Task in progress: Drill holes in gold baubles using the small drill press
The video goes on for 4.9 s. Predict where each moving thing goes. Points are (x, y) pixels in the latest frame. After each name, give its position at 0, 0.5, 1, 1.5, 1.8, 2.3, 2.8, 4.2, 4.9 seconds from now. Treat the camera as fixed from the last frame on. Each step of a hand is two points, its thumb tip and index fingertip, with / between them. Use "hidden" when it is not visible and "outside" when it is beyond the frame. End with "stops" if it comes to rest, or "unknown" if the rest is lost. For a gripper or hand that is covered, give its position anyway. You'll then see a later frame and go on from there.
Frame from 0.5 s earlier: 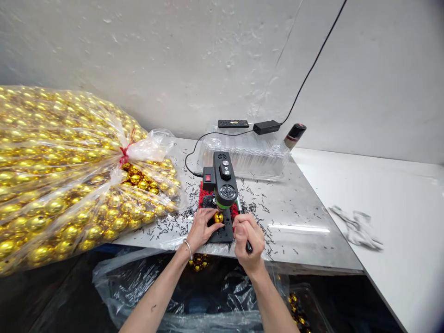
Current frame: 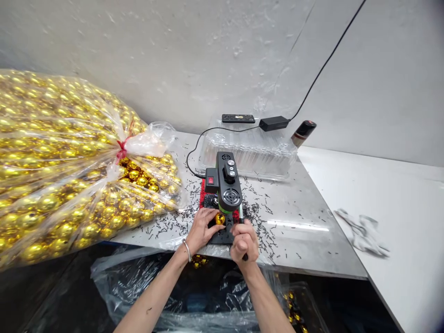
drill press lever with black handle: (243, 248) (260, 243) (253, 250) (251, 249) (252, 249) (252, 252) (249, 252) (263, 239) (255, 248)
gold bauble: hidden hidden hidden (166, 193) (193, 219) (216, 217) (220, 219) (215, 221) hidden
left hand: (223, 224)/(221, 212) (221, 235)/(218, 221) (168, 197)/(173, 195) (173, 196)/(173, 189) (194, 217)/(196, 213) (221, 221)/(219, 211) (223, 224)/(220, 212) (219, 227)/(216, 214) (172, 190)/(173, 191)
right hand: (242, 242)/(232, 244) (249, 223)/(243, 242) (246, 228)/(239, 245) (245, 231)/(237, 246) (246, 231)/(237, 247) (245, 231)/(238, 248) (242, 235)/(236, 246) (251, 216)/(247, 237) (245, 226)/(241, 245)

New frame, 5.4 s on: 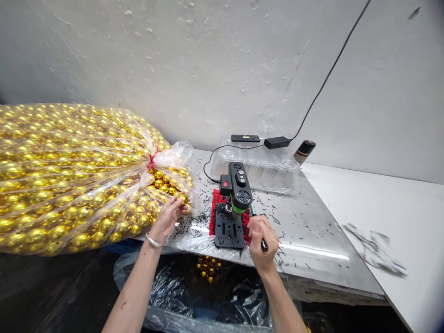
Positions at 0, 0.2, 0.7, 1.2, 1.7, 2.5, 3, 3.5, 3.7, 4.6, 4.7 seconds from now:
drill press lever with black handle: (263, 242) (263, 242) (262, 243) (262, 244) (261, 243) (262, 245) (259, 248) (254, 246) (254, 246) (263, 242) (262, 242)
gold bauble: (182, 199) (189, 213) (225, 225) (223, 225) (223, 224) (227, 226) (229, 226) (230, 227) (230, 226) (211, 286) (211, 286)
left hand: (183, 198)/(185, 196) (187, 212)/(191, 209) (230, 228)/(227, 218) (227, 228)/(226, 219) (226, 226)/(227, 219) (230, 228)/(229, 221) (231, 229)/(230, 221) (231, 229)/(230, 221) (231, 229)/(230, 220) (186, 199)/(187, 200) (186, 202)/(187, 202)
right hand: (255, 226)/(250, 239) (255, 226)/(250, 239) (255, 226)/(249, 239) (254, 227)/(249, 241) (254, 227)/(249, 241) (253, 228)/(248, 240) (253, 232)/(247, 242) (250, 239)/(242, 244) (251, 235)/(244, 244) (255, 225)/(250, 240) (255, 226)/(250, 240)

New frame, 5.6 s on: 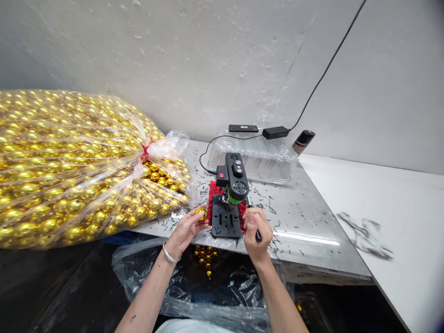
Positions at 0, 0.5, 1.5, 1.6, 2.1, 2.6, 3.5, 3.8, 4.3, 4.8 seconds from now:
drill press lever with black handle: (257, 233) (256, 235) (255, 236) (254, 237) (249, 235) (266, 222) (258, 232) stops
gold bauble: (202, 214) (223, 213) (227, 215) (227, 216) (227, 215) (221, 217) hidden hidden hidden hidden
gold bauble: hidden hidden hidden hidden hidden hidden hidden (178, 185) (220, 213) (224, 216)
left hand: (206, 213)/(206, 207) (226, 216)/(224, 207) (228, 220)/(229, 210) (228, 220)/(229, 210) (228, 220)/(228, 211) (223, 222)/(222, 211) (183, 189)/(179, 190) (180, 186)/(179, 179) (223, 215)/(221, 207) (227, 219)/(226, 210)
right hand: (250, 217)/(245, 230) (250, 218)/(245, 232) (249, 221)/(243, 232) (248, 222)/(242, 232) (246, 229)/(238, 234) (255, 205)/(252, 222) (251, 216)/(247, 230) stops

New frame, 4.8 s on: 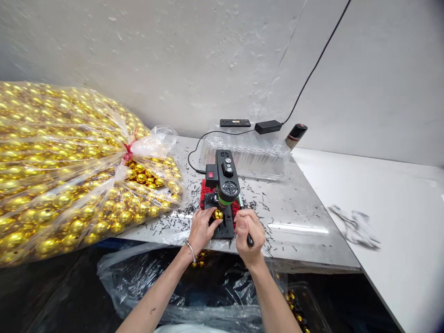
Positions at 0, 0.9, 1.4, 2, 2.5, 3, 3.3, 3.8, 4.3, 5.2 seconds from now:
drill press lever with black handle: (248, 238) (238, 239) (256, 232) (253, 233) (251, 234) (251, 236) (249, 237) (242, 238) (257, 226) (250, 235)
gold bauble: (218, 215) (221, 216) (215, 250) (202, 271) (202, 271) (202, 271) (202, 271) (202, 271) (202, 271) hidden
gold bauble: hidden hidden hidden hidden (178, 207) (217, 214) (220, 215) (220, 215) (219, 215) hidden
left hand: (220, 218)/(219, 209) (221, 219)/(221, 210) (212, 259)/(213, 240) (184, 193)/(183, 192) (179, 207)/(181, 204) (218, 218)/(217, 209) (221, 219)/(220, 210) (222, 219)/(220, 210) (220, 218)/(218, 208) (180, 200)/(178, 200)
right hand: (241, 220)/(236, 234) (236, 231)/(230, 237) (245, 211)/(243, 229) (244, 215)/(240, 232) (243, 216)/(239, 233) (243, 218)/(236, 231) (242, 221)/(237, 233) (240, 230)/(231, 234) (247, 208)/(243, 226) (242, 215)/(238, 232)

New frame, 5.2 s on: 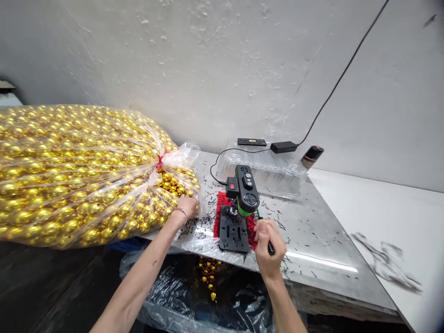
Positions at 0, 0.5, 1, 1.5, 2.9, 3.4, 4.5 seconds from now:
gold bauble: hidden (198, 218) (221, 223) (234, 228) hidden hidden hidden
left hand: (198, 209)/(196, 209) (195, 218)/(198, 210) (222, 221)/(221, 215) (236, 231)/(235, 222) (213, 246)/(217, 238) (195, 196)/(195, 191) (235, 229)/(235, 221)

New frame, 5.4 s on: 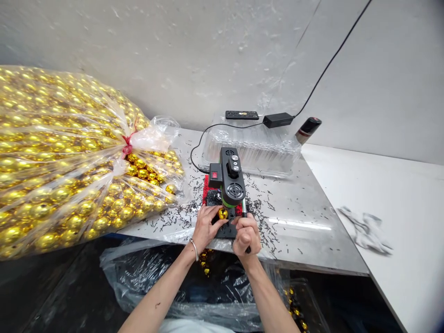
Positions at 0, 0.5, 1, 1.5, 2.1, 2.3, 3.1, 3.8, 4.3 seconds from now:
drill press lever with black handle: (247, 241) (264, 237) (257, 241) (255, 243) (255, 244) (254, 244) (247, 242) (262, 240) (256, 243)
gold bauble: (223, 214) (221, 215) (205, 276) (205, 276) (205, 276) (205, 276) (205, 276) hidden hidden
gold bauble: hidden hidden hidden (164, 183) (216, 211) (219, 213) (223, 214) (215, 246) hidden
left hand: (225, 217)/(224, 208) (225, 220)/(222, 209) (174, 196)/(177, 191) (171, 183)/(171, 177) (220, 215)/(217, 205) (222, 217)/(221, 207) (226, 217)/(224, 208) (217, 251)/(219, 235) (169, 186)/(170, 187)
right hand: (245, 235)/(236, 239) (252, 217)/(248, 236) (249, 221)/(243, 237) (247, 223)/(242, 239) (248, 224)/(240, 239) (249, 225)/(241, 239) (246, 234)/(236, 237) (253, 217)/(248, 235) (249, 222)/(242, 237)

